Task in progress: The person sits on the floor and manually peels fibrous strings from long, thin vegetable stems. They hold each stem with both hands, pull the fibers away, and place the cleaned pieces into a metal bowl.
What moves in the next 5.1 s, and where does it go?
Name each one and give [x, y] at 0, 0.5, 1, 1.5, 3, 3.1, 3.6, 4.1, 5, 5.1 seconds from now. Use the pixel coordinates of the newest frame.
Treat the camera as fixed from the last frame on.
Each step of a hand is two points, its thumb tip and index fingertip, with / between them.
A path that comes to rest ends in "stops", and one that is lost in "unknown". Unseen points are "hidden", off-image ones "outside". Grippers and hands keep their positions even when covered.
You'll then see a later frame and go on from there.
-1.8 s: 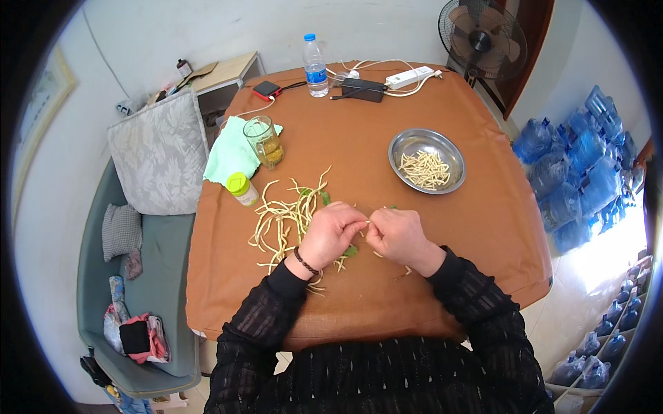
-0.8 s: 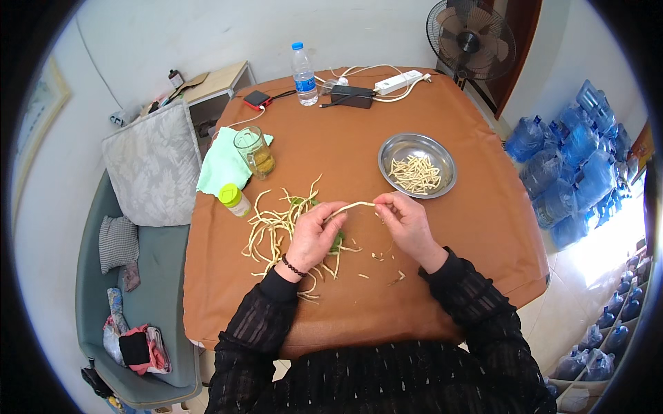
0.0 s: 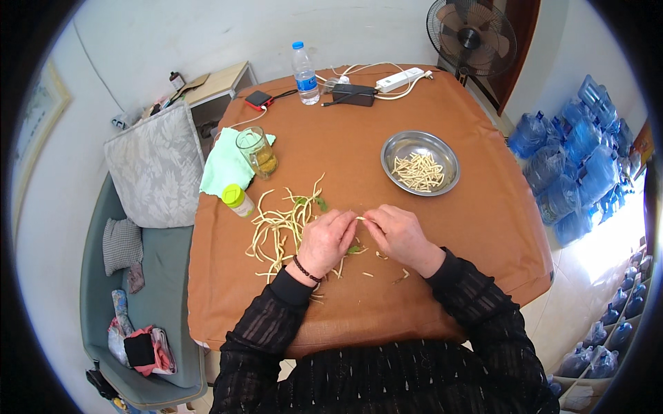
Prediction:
long pale vegetable stem: [359, 217] [360, 219] [370, 233] [354, 224] [358, 216] [357, 215] [362, 217] [362, 220] [365, 223] [360, 217]
left hand: [354, 224]/[353, 217] [354, 223]/[354, 215] [366, 234]/[368, 226] [360, 227]/[360, 222] [354, 225]/[357, 217] [351, 224]/[355, 216] [353, 223]/[354, 216] [356, 226]/[355, 220] [358, 228]/[359, 220] [356, 223]/[355, 216]
right hand: [369, 224]/[372, 220] [364, 225]/[364, 223] [379, 237]/[373, 250] [368, 229]/[372, 222] [372, 218]/[372, 212] [373, 217]/[374, 212] [370, 222]/[373, 215] [369, 225]/[373, 220] [373, 224]/[370, 235] [367, 220]/[366, 222]

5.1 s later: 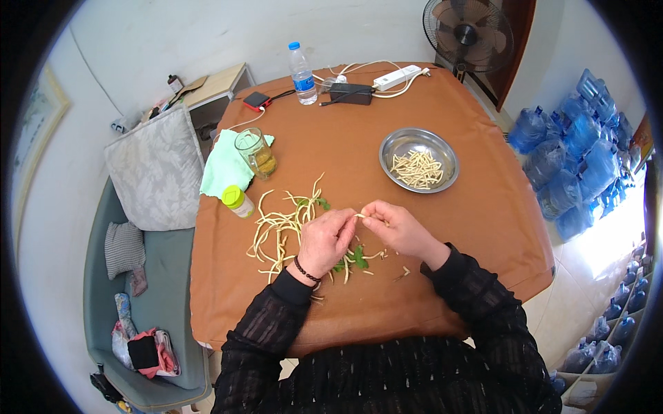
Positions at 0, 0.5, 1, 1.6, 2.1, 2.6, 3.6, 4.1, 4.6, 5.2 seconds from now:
long pale vegetable stem: [359, 215] [365, 223] [363, 229] [363, 220] [364, 217] [366, 217] [359, 220] [355, 221] [364, 218] [364, 222]
left hand: [356, 221]/[354, 215] [355, 230]/[360, 220] [355, 235]/[363, 222] [357, 227]/[357, 218] [353, 220]/[352, 216] [355, 223]/[358, 225] [337, 211]/[354, 214] [329, 200]/[356, 207] [357, 225]/[359, 219] [358, 227]/[358, 225]
right hand: [366, 219]/[366, 221] [370, 225]/[375, 232] [370, 228]/[372, 245] [370, 223]/[370, 221] [375, 221]/[375, 217] [381, 216]/[376, 228] [371, 230]/[371, 234] [369, 218]/[370, 220] [372, 213]/[377, 219] [368, 225]/[371, 221]

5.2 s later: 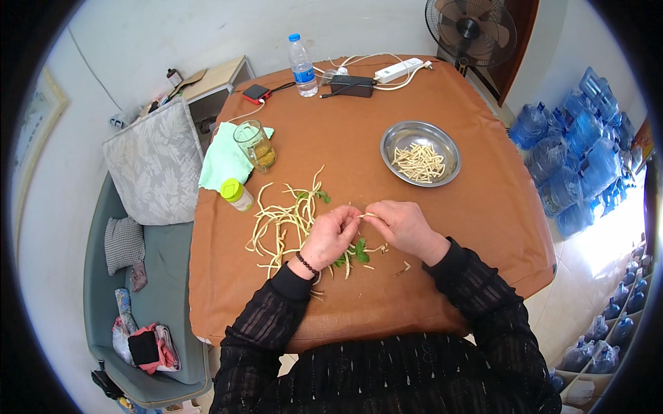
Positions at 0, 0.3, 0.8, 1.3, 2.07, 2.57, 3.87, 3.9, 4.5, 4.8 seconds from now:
long pale vegetable stem: [365, 215] [364, 215] [369, 233] [366, 208] hidden hidden hidden hidden hidden hidden
pale vegetable stem: hidden hidden hidden hidden hidden [349, 242] [362, 212] [360, 210] [351, 200] [347, 196]
left hand: [358, 220]/[358, 218] [358, 220]/[358, 220] [357, 245]/[356, 243] [345, 210]/[358, 203] [337, 209]/[337, 214] [344, 239]/[345, 234] [349, 212]/[355, 216] [348, 211]/[355, 216] [339, 202]/[349, 211] [341, 202]/[346, 212]
right hand: [368, 219]/[372, 215] [369, 218]/[369, 215] [367, 238]/[372, 238] [375, 202]/[370, 212] [428, 157]/[428, 150] [378, 241]/[378, 235] [381, 208]/[377, 213] [383, 207]/[378, 213] [387, 194]/[374, 197] [382, 195]/[374, 198]

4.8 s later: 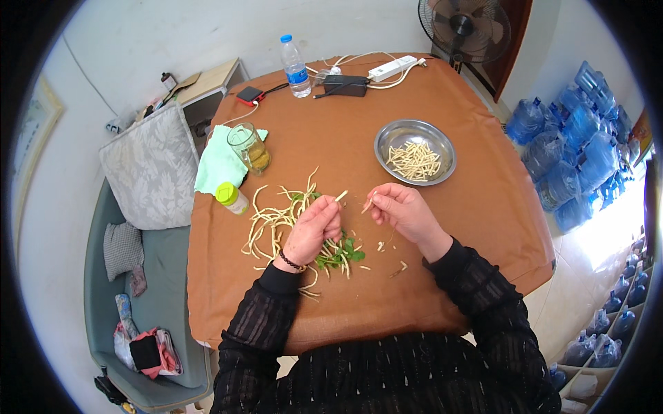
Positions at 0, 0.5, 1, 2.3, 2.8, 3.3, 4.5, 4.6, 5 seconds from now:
pale vegetable stem: [341, 197] [339, 207] [346, 198] [357, 214] [357, 199] [352, 204] [357, 214] [358, 214] [341, 207]
left hand: [335, 203]/[341, 213] [348, 214]/[352, 217] [346, 212]/[352, 209] [350, 221]/[351, 216] [316, 199]/[315, 201] [338, 206]/[342, 202] [355, 223]/[353, 213] [355, 223]/[354, 214] [336, 211]/[338, 210]
right hand: [377, 195]/[368, 198] [369, 206]/[365, 204] [407, 170]/[395, 173] [367, 214]/[366, 211] [378, 201]/[376, 195] [372, 207]/[371, 202] [365, 209]/[369, 209] [365, 209]/[370, 209] [376, 224]/[380, 239]

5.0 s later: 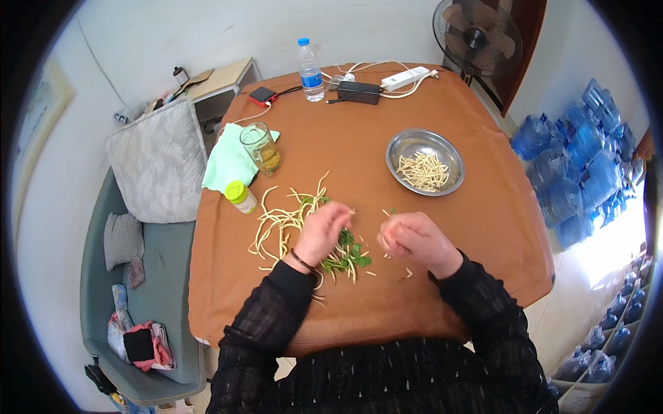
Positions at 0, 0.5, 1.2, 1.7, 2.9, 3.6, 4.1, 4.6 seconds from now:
pale vegetable stem: [351, 212] [359, 218] [364, 222] [365, 227] [361, 221] stops
left hand: [347, 215]/[348, 214] [347, 209]/[350, 209] [362, 227]/[360, 221] [362, 230]/[359, 226] [355, 215]/[356, 211] [350, 216]/[358, 213] [353, 220]/[353, 211] [353, 221]/[350, 216]
right hand: [387, 230]/[390, 245] [371, 221]/[369, 217] [373, 226]/[378, 224] [370, 229]/[372, 227] [372, 222]/[366, 221] [372, 224]/[370, 229] stops

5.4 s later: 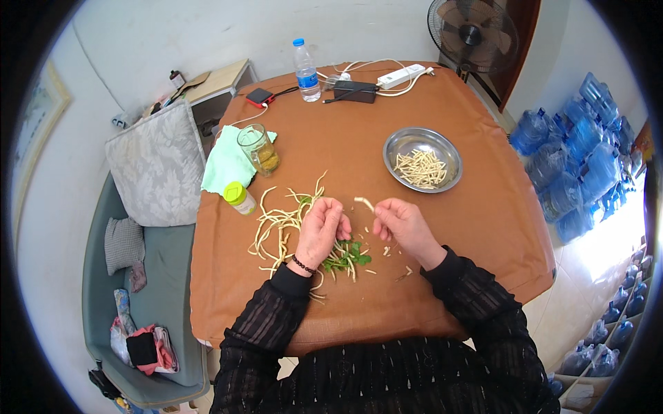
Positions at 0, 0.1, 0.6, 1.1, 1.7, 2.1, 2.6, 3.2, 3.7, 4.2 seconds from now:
pale vegetable stem: [365, 202] [383, 178] hidden hidden hidden hidden hidden hidden hidden hidden
long pale vegetable stem: hidden hidden [336, 239] [332, 237] [333, 196] [345, 199] [376, 212] [365, 210] [371, 216] [361, 209]
left hand: [339, 208]/[342, 213] [350, 218]/[352, 217] [341, 210]/[344, 212] [321, 212]/[325, 209] [304, 211]/[304, 206] [317, 200]/[317, 196] [359, 221]/[361, 190] [354, 216]/[353, 211] [363, 223]/[363, 215] [356, 215]/[358, 205]
right hand: [380, 207]/[375, 214] [395, 190]/[392, 193] [359, 265]/[367, 256] [359, 266]/[363, 262] [368, 230]/[371, 232] [376, 210]/[374, 195] [380, 215]/[376, 208] [380, 214]/[380, 205] [383, 219]/[384, 216] [382, 212]/[381, 209]

